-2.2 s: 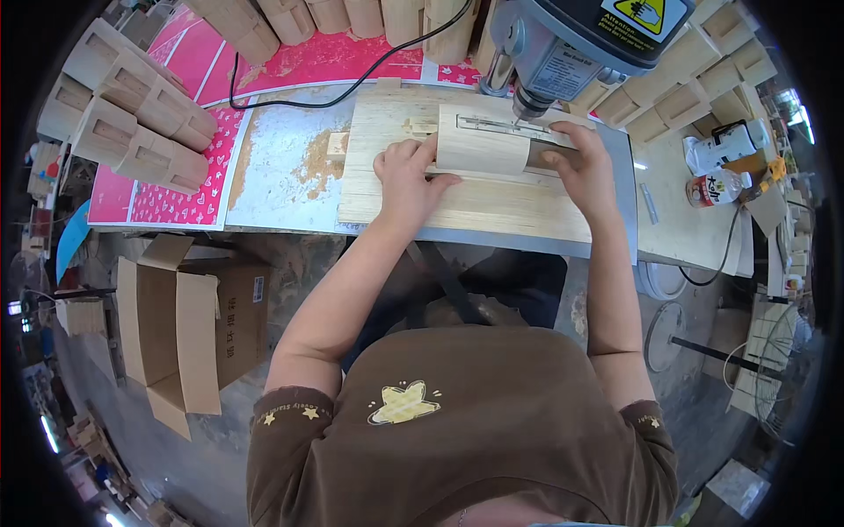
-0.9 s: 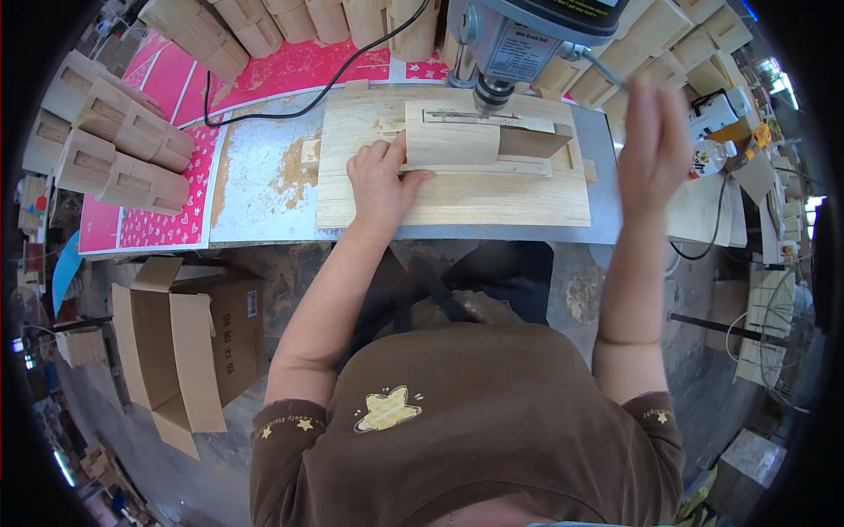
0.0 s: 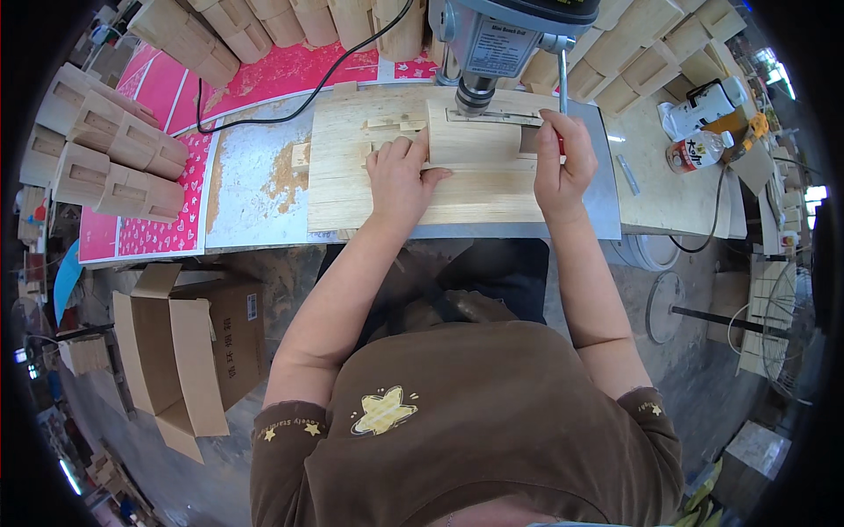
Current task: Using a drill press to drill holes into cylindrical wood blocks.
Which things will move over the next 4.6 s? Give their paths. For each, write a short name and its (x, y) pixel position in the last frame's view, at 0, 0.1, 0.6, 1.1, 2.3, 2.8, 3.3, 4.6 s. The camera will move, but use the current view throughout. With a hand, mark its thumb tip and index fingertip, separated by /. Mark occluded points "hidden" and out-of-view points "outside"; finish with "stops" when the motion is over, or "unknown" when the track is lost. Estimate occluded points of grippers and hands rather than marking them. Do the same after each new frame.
wooden drilling jig: (529, 137) (529, 138) (540, 140) (516, 169) (499, 191) (511, 191) stops
slotted cylindrical wood block: (473, 132) (474, 132) (472, 135) (398, 177) (64, 141) hidden hidden (39, 211)
stack of slotted wood blocks: (119, 187) (119, 187) (119, 187) (119, 187) (119, 187) (115, 187) (121, 179) (97, 228)
left hand: (445, 174)/(429, 128) (445, 174)/(429, 129) (454, 173)/(434, 134) (406, 197)/(389, 165) unknown
right hand: (542, 124)/(540, 120) (544, 123)/(544, 117) outside (555, 177)/(557, 159) (555, 208)/(558, 192) (562, 203)/(564, 185) stops

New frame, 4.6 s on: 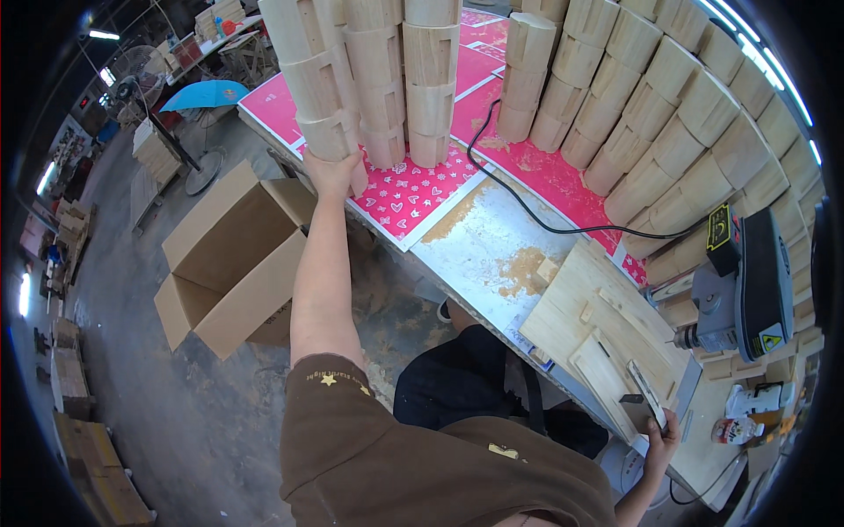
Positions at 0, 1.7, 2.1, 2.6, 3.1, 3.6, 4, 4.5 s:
wooden drilling jig: (626, 394) (628, 405) (629, 403) (630, 408) (629, 412) (628, 409) (620, 401) (615, 399)
slotted cylindrical wood block: (294, 26) (300, 13) (288, 16) (285, 21) (292, 12) (290, 9) stops
stack of slotted wood blocks: (324, 112) (316, 79) (310, 81) (307, 92) (309, 85) (308, 82) (300, 84) (331, 80)
left hand: (356, 151)/(322, 140) (336, 74)/(288, 79) (331, 74)/(282, 76) (346, 125)/(303, 116) (337, 119)/(301, 106) (331, 117)/(301, 104) (319, 123)/(293, 114) (530, 77)/(508, 36)
right hand: (648, 424)/(657, 413) (648, 436)/(656, 426) (649, 436)/(658, 424) (651, 440)/(660, 428) (649, 443)/(660, 430) (648, 444)/(658, 431) (641, 439)/(652, 427) (637, 438)/(647, 427)

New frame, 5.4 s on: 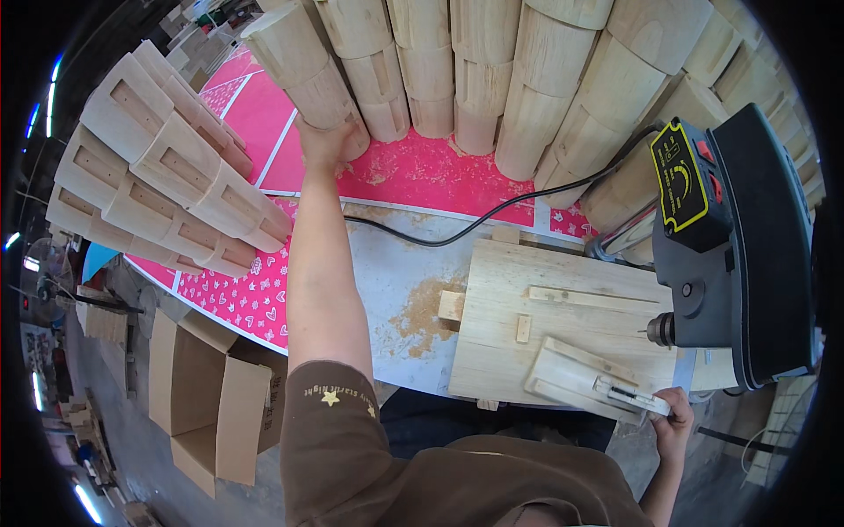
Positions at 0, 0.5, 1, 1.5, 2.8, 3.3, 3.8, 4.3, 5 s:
wooden drilling jig: (607, 389) (606, 377) (603, 381) (599, 379) (599, 386) (602, 368) (628, 365) (637, 322) (637, 318)
drill press feed lever with red knob: hidden hidden hidden (791, 256) (791, 256) hidden hidden hidden (760, 302)
short stack of slotted wood blocks: (318, 92) (371, 109) (446, 117) (449, 130) stops
slotted cylindrical wood block: hidden hidden hidden hidden (575, 232) (537, 383) (590, 370) (585, 310) (581, 305)
slotted cylindrical wood block: (286, 45) (348, 51) (440, 61) stops
left hand: (357, 121)/(317, 103) (410, 151)/(361, 127) (475, 174)/(423, 142) outside (534, 294)/(524, 72) (503, 405)/(542, 351) (573, 400)/(561, 339) (554, 347)/(547, 307) (546, 337)/(549, 308)
right hand: (644, 414)/(656, 399) (645, 404)/(655, 390) (639, 405)/(648, 391) (636, 406)/(645, 388) (635, 403)/(644, 384) (645, 371)/(649, 354) (642, 369)/(650, 350) (647, 324)/(658, 303) (786, 288)/(776, 291)

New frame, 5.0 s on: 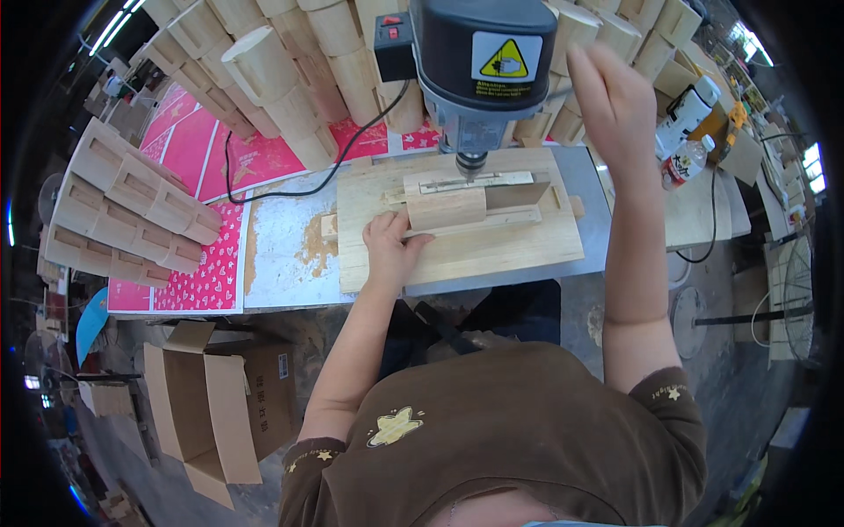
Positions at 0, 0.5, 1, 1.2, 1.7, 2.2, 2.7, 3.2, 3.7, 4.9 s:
wooden drilling jig: (508, 195) (499, 194) (528, 193) (531, 189) (520, 190) (534, 193) (497, 211) (500, 221) (512, 193) (508, 195)
drill press feed lever with red knob: (559, 92) (538, 142) (541, 64) (553, 91) (539, 143) (565, 27) hidden hidden hidden (543, 145)
slotted cylindrical wood block: (446, 200) (446, 196) (472, 195) (472, 192) (474, 194) (479, 195) (410, 228) (423, 233) (457, 196) (447, 200)
left hand: (426, 239)/(414, 211) (427, 238)/(415, 207) (449, 234)/(435, 207) (452, 232)/(437, 204) (454, 232)/(439, 204) (467, 229)/(446, 203) (395, 260)/(380, 245) (401, 210)/(397, 235) (447, 242)/(422, 202) (434, 241)/(415, 208)
right hand: (568, 59)/(574, 73) (531, 182)/(532, 176) (537, 6)/(534, 21) (569, 56)/(561, 68) (532, 184)/(532, 178) (552, 18)/(545, 14) (534, 203)/(537, 186) (532, 215)/(536, 198) (518, 196)/(518, 161) (532, 183)/(531, 179)

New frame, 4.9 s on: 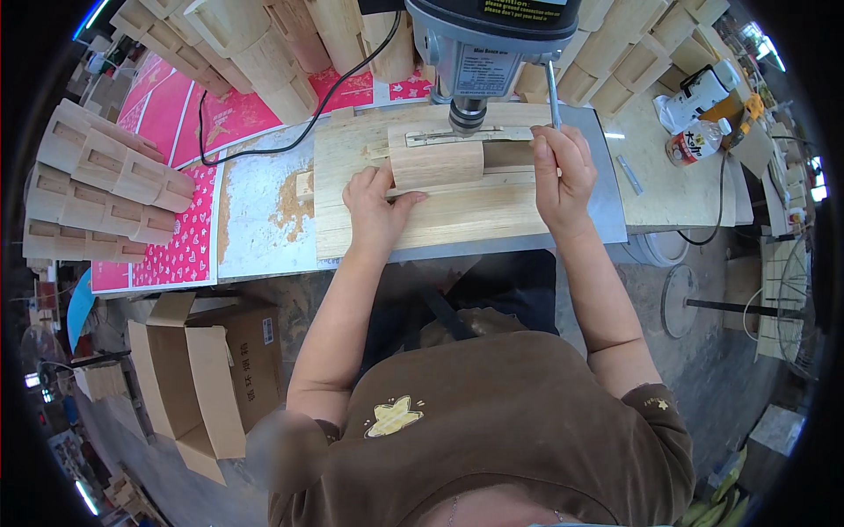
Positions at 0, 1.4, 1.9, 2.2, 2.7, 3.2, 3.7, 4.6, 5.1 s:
wooden drilling jig: (505, 152) (530, 151) (513, 157) (497, 181) (492, 189) (517, 152) (499, 151) (504, 152) (537, 152)
drill press feed lever with red knob: (553, 97) (570, 31) hidden hidden hidden hidden hidden (555, 98) (586, 17)
slotted cylindrical wood block: (437, 154) (463, 152) (447, 159) (361, 203) (395, 202) (458, 152) (429, 153) (434, 156) (471, 152)
left hand: (421, 200)/(400, 163) (447, 195)/(426, 159) (429, 196)/(416, 171) (345, 216)/(336, 217) (364, 181)/(364, 206) (440, 211)/(412, 166) (416, 200)/(398, 165) (415, 198)/(398, 164) (449, 195)/(429, 161)
right hand: (537, 140)/(537, 135) outside/(574, 12) (530, 151)/(534, 133) (539, 178)/(543, 159) (536, 182)/(538, 161) (528, 157)/(529, 130) (603, 42)/(614, 19) (547, 134)/(551, 128) outside

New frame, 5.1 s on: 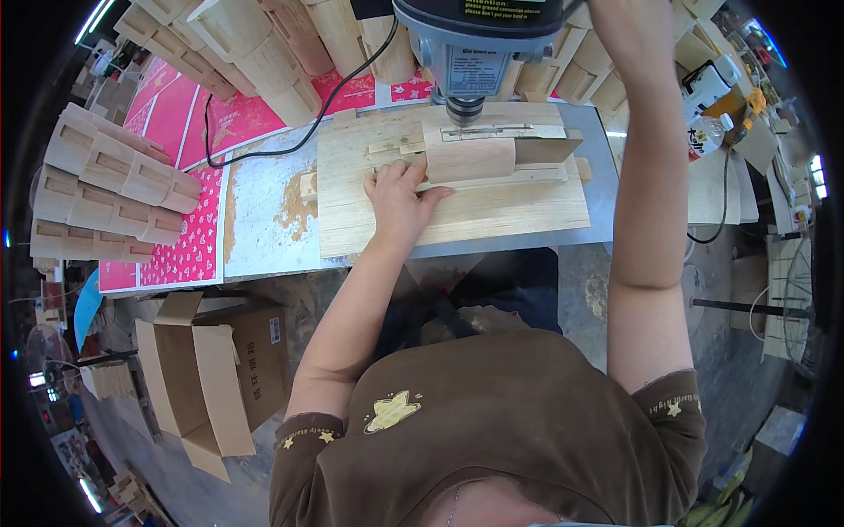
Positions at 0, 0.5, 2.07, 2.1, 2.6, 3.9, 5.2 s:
wooden drilling jig: (535, 149) (520, 145) (509, 202) (510, 201) (506, 203) (494, 192) (511, 190)
drill press feed lever with red knob: (574, 9) (545, 92) hidden hidden hidden outside hidden
slotted cylindrical wood block: (470, 150) (466, 149) (156, 276) (155, 277) (141, 256) hidden hidden
slotted cylindrical wood block: (232, 26) (232, 26) (232, 26) (232, 26) (232, 26) (360, 182) (445, 198)
left hand: (448, 193)/(428, 160) (445, 191)/(427, 159) (170, 281)/(150, 279) (166, 279)/(147, 279) (148, 256)/(133, 262) (349, 221)/(340, 144) (435, 243)/(386, 187)
right hand: outside (531, 134)/(532, 127) (566, 203)/(562, 185) (565, 202)/(562, 184) (563, 216)/(563, 196) (546, 186)/(543, 162) (525, 189)/(524, 162)

